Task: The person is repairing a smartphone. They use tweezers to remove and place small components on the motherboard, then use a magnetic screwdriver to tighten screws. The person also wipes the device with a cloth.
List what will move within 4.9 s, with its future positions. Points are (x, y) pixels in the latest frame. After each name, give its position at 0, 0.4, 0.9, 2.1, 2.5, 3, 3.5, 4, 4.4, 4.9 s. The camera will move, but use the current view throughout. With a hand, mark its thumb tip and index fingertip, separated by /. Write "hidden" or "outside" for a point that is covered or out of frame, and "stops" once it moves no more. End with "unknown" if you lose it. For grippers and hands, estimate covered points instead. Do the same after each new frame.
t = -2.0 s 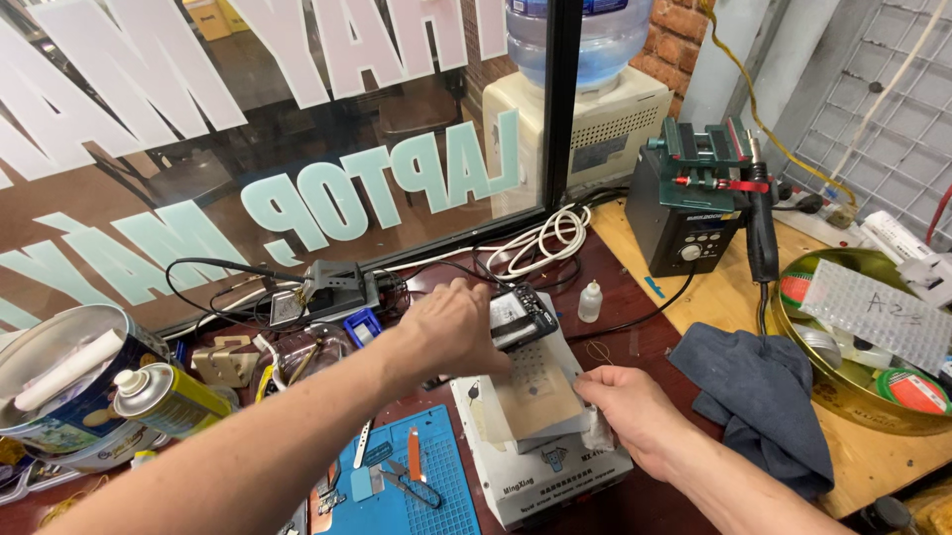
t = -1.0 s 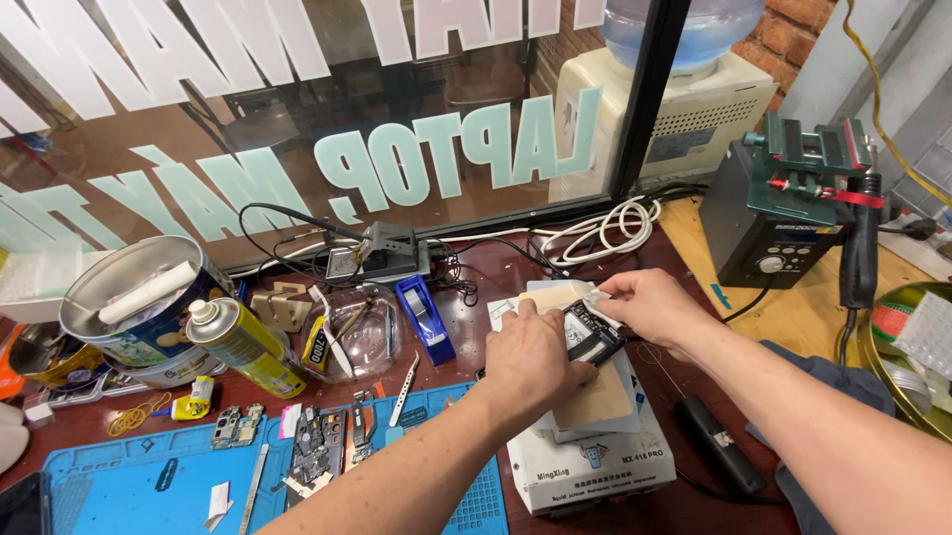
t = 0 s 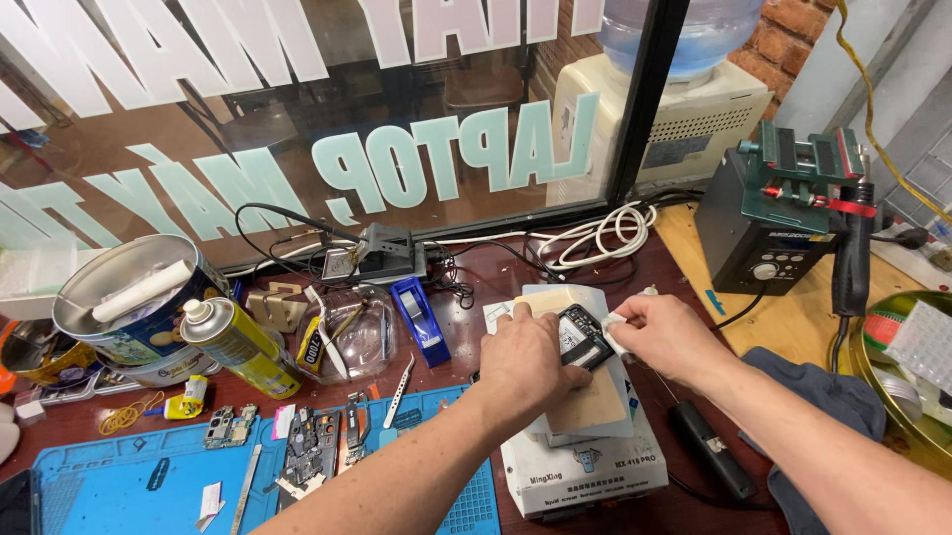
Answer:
black opened smartphone frame: (567, 346) (571, 347) (571, 346) (568, 347) (571, 347) (574, 346) (570, 345) (559, 366) (560, 355) (564, 361)
small white wiping cloth: (616, 331) (598, 312) (597, 311) (615, 333) (640, 358) (598, 304) (596, 304) (659, 379) (666, 364) (632, 355)
left hand: (587, 384)/(548, 337) (589, 386)/(550, 340) (588, 386)/(551, 341) (588, 386)/(549, 336) (588, 385)/(549, 337) (589, 386)/(550, 339) (587, 384)/(550, 336) (580, 353)/(546, 324) (545, 321)/(548, 325) (535, 344)/(504, 327)
right hand: (611, 327)/(613, 327) (595, 310)/(599, 310) (595, 309)/(598, 311) (605, 320)/(605, 326) (632, 340)/(635, 347) (590, 309)/(590, 309) (591, 307)/(590, 309) (669, 356)/(652, 353) (676, 348)/(659, 346) (640, 341)/(634, 339)

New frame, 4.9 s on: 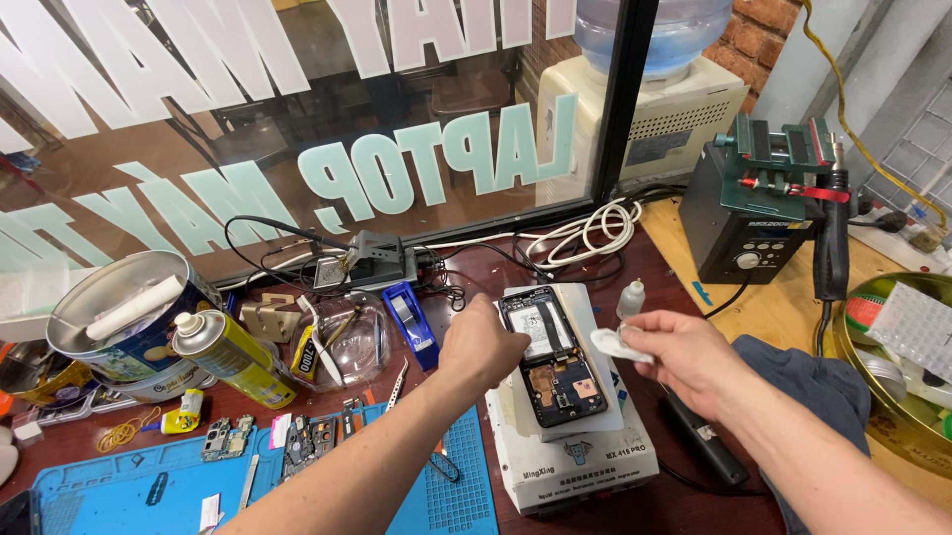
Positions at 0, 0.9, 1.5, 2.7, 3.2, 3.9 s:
small white wiping cloth: (619, 346) (561, 319) (632, 306) (609, 326) (612, 333) (622, 335)
left hand: (522, 340)/(491, 324) (553, 355)/(521, 365) stops
right hand: (626, 332)/(621, 331) (575, 317)/(579, 312) (644, 303)/(642, 291) (609, 320)/(607, 317) (612, 316)/(610, 311) (626, 330)/(625, 322)

